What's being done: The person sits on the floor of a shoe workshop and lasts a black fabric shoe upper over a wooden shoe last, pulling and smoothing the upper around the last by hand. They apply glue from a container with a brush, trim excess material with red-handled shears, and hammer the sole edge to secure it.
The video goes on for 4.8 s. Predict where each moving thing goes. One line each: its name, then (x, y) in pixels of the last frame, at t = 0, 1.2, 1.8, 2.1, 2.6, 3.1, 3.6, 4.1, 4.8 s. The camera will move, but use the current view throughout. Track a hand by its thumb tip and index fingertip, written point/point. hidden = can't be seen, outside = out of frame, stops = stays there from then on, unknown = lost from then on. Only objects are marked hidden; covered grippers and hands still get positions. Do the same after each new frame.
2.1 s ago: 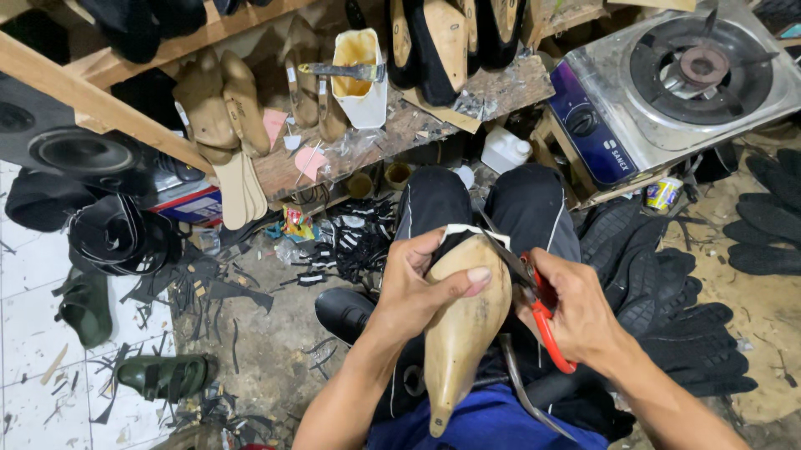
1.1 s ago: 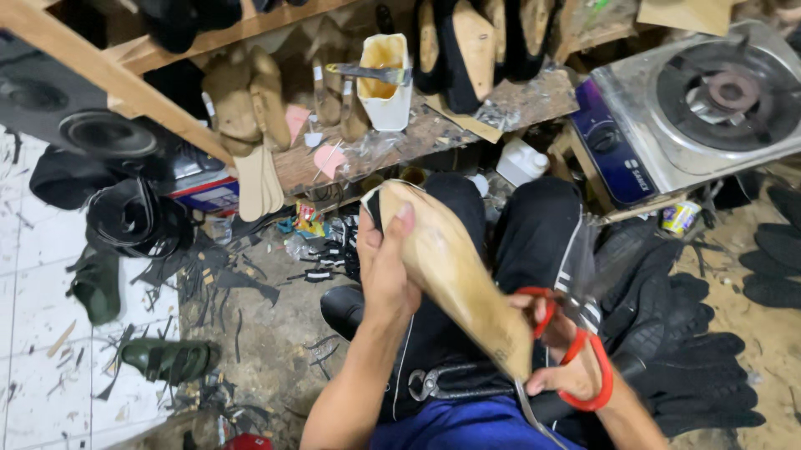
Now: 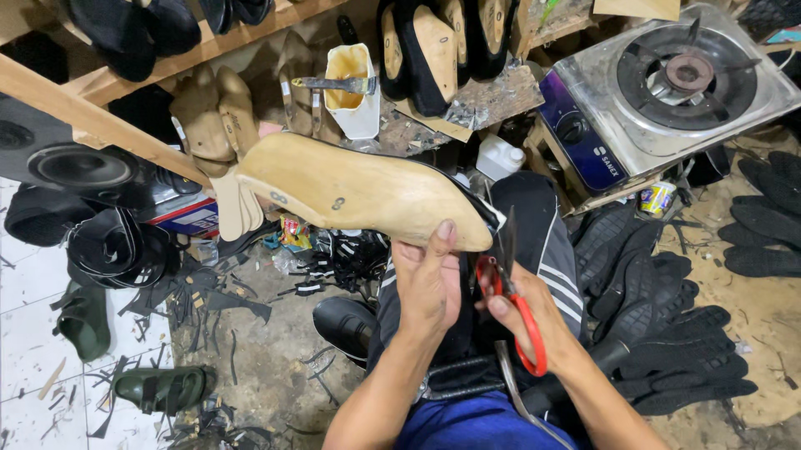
wooden shoe last: (363, 194) (376, 183) (405, 228) (398, 225) (390, 229) (472, 226) (472, 211) (491, 212) (491, 212)
red-handled shears: (503, 285) (517, 281) (632, 108) (625, 97) stops
left hand: (448, 230)/(422, 202) (462, 252)/(437, 214) (443, 269)/(423, 245) (441, 263)/(422, 241) (439, 255)/(422, 235) (507, 279)/(513, 253) (420, 244)/(388, 216) (404, 247)/(381, 223) (361, 324)/(330, 324)
right hand: (491, 300)/(483, 279) (507, 275)/(518, 281) (624, 108)/(645, 80) (604, 109)/(618, 87) (482, 264)/(478, 241) (543, 229)/(550, 218) (542, 202)/(568, 176) (558, 223)/(579, 209) (491, 308)/(479, 283)

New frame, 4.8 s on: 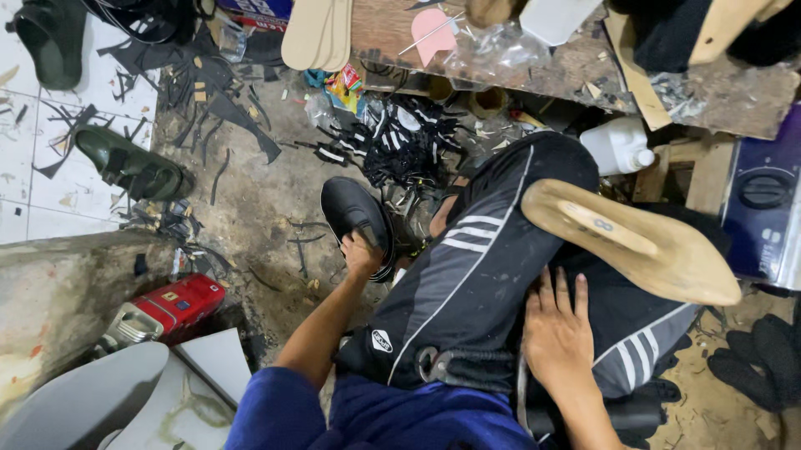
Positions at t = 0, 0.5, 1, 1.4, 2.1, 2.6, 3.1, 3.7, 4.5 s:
stack of black shoe uppers: (355, 222) (349, 231) (361, 214) (550, 242) (555, 270) (517, 200) (514, 212) (381, 204) (402, 221)
black fabric shoe upper: hidden hidden hidden hidden (589, 215) (599, 208) (632, 214) outside outside
left hand: (379, 231)/(348, 213) (356, 251)/(328, 266) (360, 250)/(330, 234) (497, 343)/(446, 266) (489, 320)/(454, 265) (453, 304)/(427, 253) (441, 296)/(401, 246) (360, 227)/(325, 205) (405, 222)/(388, 192)
right hand: (536, 316)/(538, 283) (537, 311)/(547, 293) (551, 303)/(548, 286) (522, 315)/(527, 275) (529, 290)/(512, 288) (474, 340)/(488, 306) (569, 325)/(590, 325) outside outside

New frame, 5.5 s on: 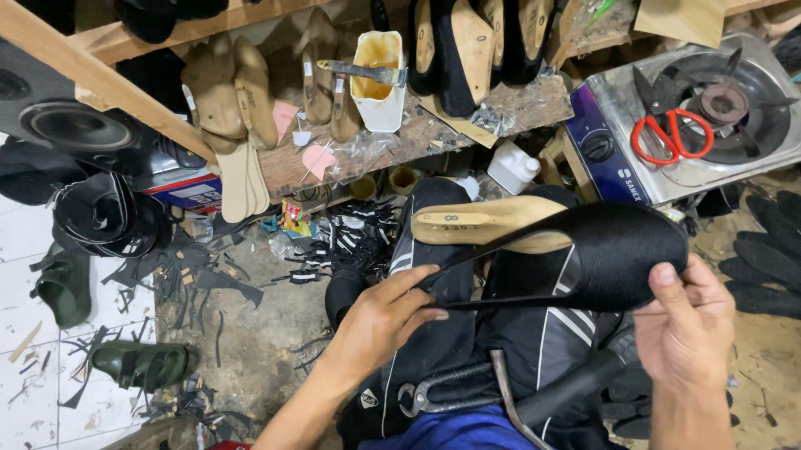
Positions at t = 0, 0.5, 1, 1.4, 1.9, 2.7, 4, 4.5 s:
wooden shoe last: (488, 221) (488, 221) (488, 221) (488, 221) (488, 221) (488, 221) (488, 221) (512, 207)
black fabric shoe upper: (576, 256) (528, 238) (536, 241) (535, 227) (532, 181) (524, 229) (527, 220) (518, 230)
left hand: (440, 318)/(426, 302) (465, 291)/(457, 244) (502, 292)/(493, 256) (451, 268)/(445, 235) (396, 226)/(386, 205) (420, 242)/(417, 220) (398, 236)/(394, 217) (417, 241)/(415, 223)
right hand: (659, 267)/(651, 250) (621, 238)/(616, 225) (619, 230)/(611, 229) (646, 218)/(641, 216) (659, 180)/(658, 190) (597, 233)/(601, 236) (611, 216)/(615, 222) (598, 237)/(604, 242)

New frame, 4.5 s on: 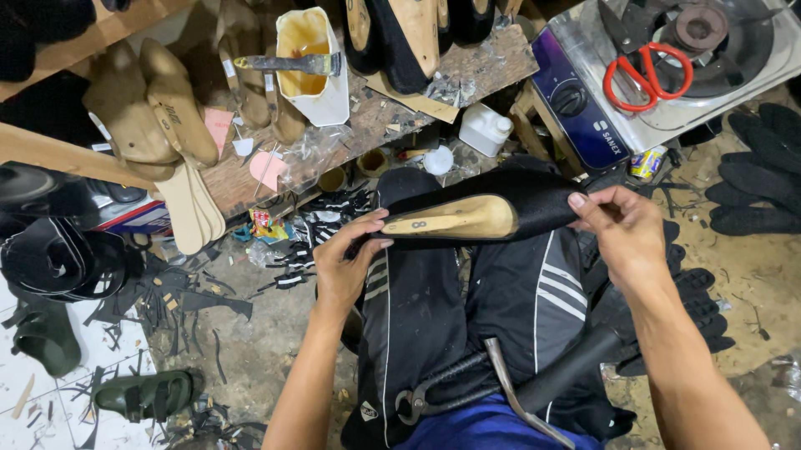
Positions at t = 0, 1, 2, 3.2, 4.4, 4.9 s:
wooden shoe last: (466, 217) (494, 222) (483, 225) (380, 204) (394, 195) (438, 239)
black fabric shoe upper: (491, 207) (489, 208) (489, 215) (485, 193) (417, 155) (454, 205)
metal lasting pincers: (441, 392) (441, 392) (441, 392) (441, 392) (518, 273) (553, 258)
left hand: (386, 239)/(378, 222) (440, 267)/(427, 224) (410, 270)/(408, 233) (491, 212)/(493, 158) (404, 152)/(374, 93) (471, 221)/(475, 171)
right hand: (576, 198)/(583, 202) (583, 177)/(579, 182) (587, 194)/(585, 196) (556, 296)/(535, 295) (505, 282)/(512, 277) (542, 293)/(529, 267)

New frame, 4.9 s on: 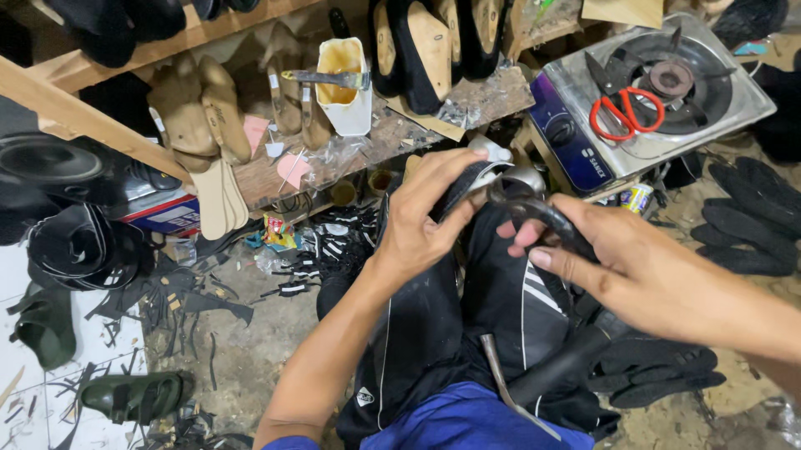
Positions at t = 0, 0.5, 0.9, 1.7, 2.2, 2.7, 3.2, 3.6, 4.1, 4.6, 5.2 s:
wooden shoe last: (451, 185) (460, 190) (429, 169) (440, 174) (430, 176) (424, 186) (457, 238) (469, 280) (468, 284) (453, 268) (470, 217)
black fabric shoe upper: (461, 185) (469, 194) (433, 153) (441, 155) (436, 154) (427, 164) (468, 222) (473, 274) (475, 276) (458, 259) (451, 209)
metal lasting pincers: (538, 215) (540, 204) (460, 170) (473, 173) (451, 171) (437, 183) (544, 246) (496, 230) (475, 266) (475, 386) (475, 386)
left hand: (474, 201)/(479, 155) (481, 206)/(490, 159) (442, 160)/(443, 108) (446, 164)/(447, 115) (433, 159)/(434, 108) (418, 150)/(435, 123) (446, 182)/(433, 122) (476, 246)/(475, 218) (476, 252)/(470, 220) (433, 253)/(434, 193) (446, 215)/(436, 185)
right hand: (531, 256)/(520, 241) (538, 249)/(549, 213) (451, 198)/(468, 185) (473, 216)/(480, 193) (448, 203)/(469, 191) (438, 216)/(453, 203) (522, 269)/(522, 266) (517, 263)/(516, 265) (492, 297)/(504, 301) (553, 291)/(537, 271) (522, 284)/(523, 229)

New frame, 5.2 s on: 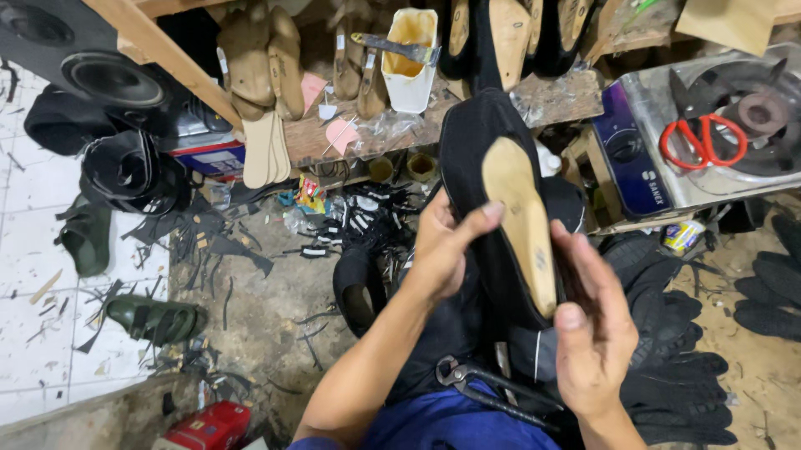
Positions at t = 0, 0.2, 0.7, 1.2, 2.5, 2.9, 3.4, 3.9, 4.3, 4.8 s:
wooden shoe last: (519, 219) (476, 194) (468, 181) (479, 233) (496, 389) (495, 390) (503, 369) (502, 161) (509, 205) (486, 211)
black fabric shoe upper: (501, 206) (476, 203) (468, 199) (471, 221) (498, 364) (496, 365) (495, 342) (515, 155) (511, 199) (494, 207)
metal lasting pincers: (491, 387) (491, 387) (491, 387) (491, 387) (491, 387) (491, 387) (491, 387) (469, 376) (562, 345) (577, 245)
left hand: (495, 211)/(489, 178) (452, 187)/(463, 178) (442, 178)/(454, 170) (461, 237)/(462, 203) (460, 310)/(446, 319) (471, 321)/(494, 313) (461, 304)/(496, 300) (513, 197)/(497, 189) (550, 223)/(543, 205) (531, 222)/(539, 185)
right hand: (565, 298)/(577, 241) (566, 286)/(560, 236) (536, 287)/(539, 248) (544, 279)/(545, 249) (552, 335)/(560, 333) (542, 331)/(536, 318) (532, 307)/(532, 282) (464, 396)/(469, 363) (550, 313)/(539, 315) (550, 269)/(546, 254)

